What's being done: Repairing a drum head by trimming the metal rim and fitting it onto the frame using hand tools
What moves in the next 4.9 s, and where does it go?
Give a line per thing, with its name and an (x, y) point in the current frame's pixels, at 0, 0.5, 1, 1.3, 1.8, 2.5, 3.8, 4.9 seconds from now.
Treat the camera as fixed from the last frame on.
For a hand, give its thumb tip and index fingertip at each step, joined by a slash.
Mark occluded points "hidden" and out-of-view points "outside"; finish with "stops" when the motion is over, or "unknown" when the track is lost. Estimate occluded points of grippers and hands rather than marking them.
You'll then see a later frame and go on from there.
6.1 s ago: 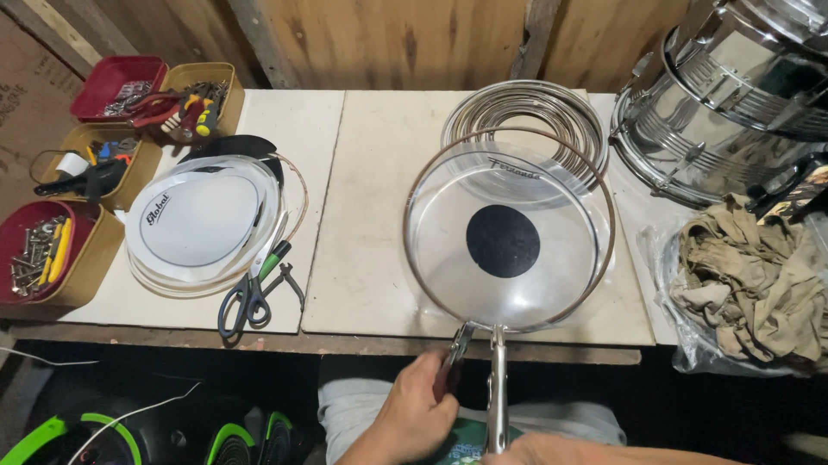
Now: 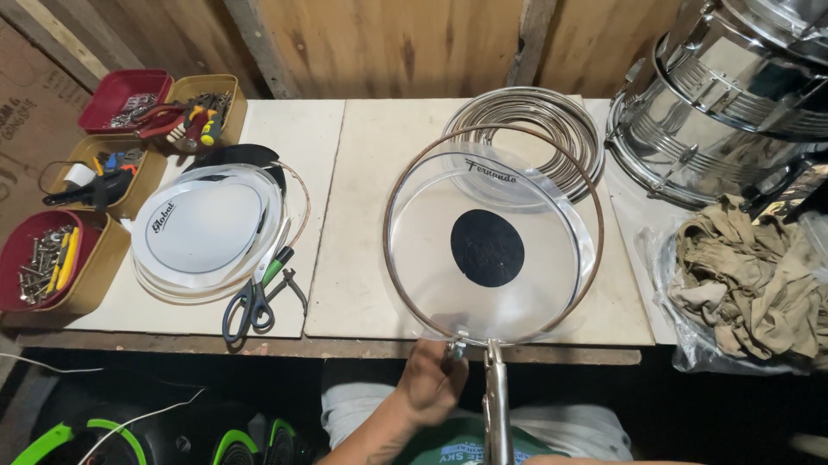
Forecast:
clear drum head with black dot and metal rim: (488, 245) (485, 248) (501, 249) (508, 267) (488, 255) (490, 256) (488, 257) (481, 273)
silver locking pliers: hidden hidden (495, 391) (492, 357) (472, 342) (442, 356) (331, 284) (331, 284)
red-handled pliers: (454, 358) (448, 359) (458, 347) (446, 360) (366, 310) (362, 292) stops
left hand: (467, 351)/(463, 369) (453, 352)/(444, 365) (464, 361)/(470, 348) (440, 398)/(456, 371) (377, 345)/(358, 312) (448, 340)/(440, 354) (433, 265)/(432, 248) (426, 283)/(415, 280)

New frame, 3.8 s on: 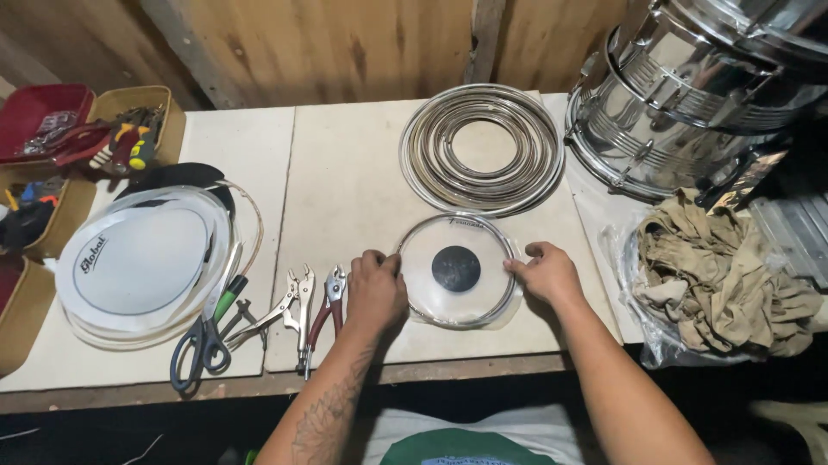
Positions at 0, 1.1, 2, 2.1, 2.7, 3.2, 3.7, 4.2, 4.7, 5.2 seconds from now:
clear drum head with black dot and metal rim: (455, 269) (450, 285) stops
left hand: (400, 279)/(398, 261) (394, 300)/(382, 297) (397, 312)/(378, 301) (402, 316)/(382, 306) (412, 325)/(404, 322) (439, 353)/(434, 349) (436, 345)/(429, 352) (434, 346)/(425, 350) (433, 350)/(425, 353) (436, 348)/(410, 339)
right hand: (509, 264)/(526, 253) (502, 276)/(508, 268) (498, 271)/(507, 258) (505, 266)/(517, 254) (471, 332)/(460, 344) (469, 325)/(471, 342) (461, 331)/(458, 345) (458, 334)/(455, 346) (459, 338)/(460, 345) (464, 335)/(465, 341)

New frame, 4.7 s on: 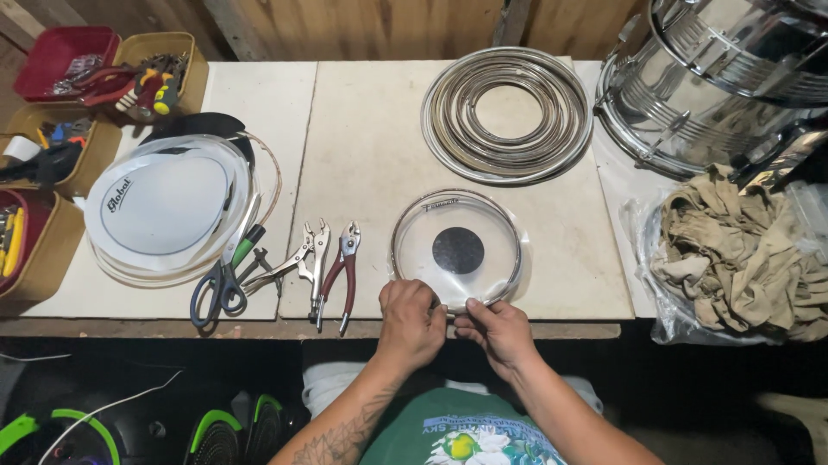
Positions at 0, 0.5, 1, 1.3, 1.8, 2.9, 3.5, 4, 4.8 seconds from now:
left hand: (442, 309)/(434, 311) (445, 305)/(420, 295) (440, 309)/(432, 292) (435, 311)/(428, 298) (438, 316)/(430, 300) (445, 317)/(433, 305) (443, 308)/(442, 311) (441, 309)/(437, 322) (439, 306)/(434, 319)
right hand: (469, 301)/(469, 308) (474, 299)/(474, 305) (474, 295)/(475, 303) (466, 296)/(467, 306) (466, 302)/(463, 314) (462, 304)/(459, 312) (459, 304)/(455, 311) (454, 308)/(443, 314) (463, 316)/(448, 324)

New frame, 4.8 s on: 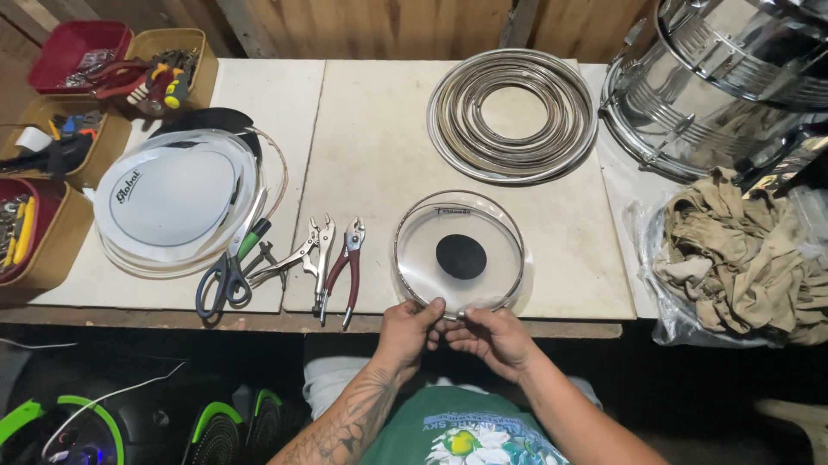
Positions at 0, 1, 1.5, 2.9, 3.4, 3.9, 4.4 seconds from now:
left hand: (442, 301)/(436, 313) (434, 316)/(434, 308) (434, 314)/(429, 302) (440, 318)/(432, 304) stops

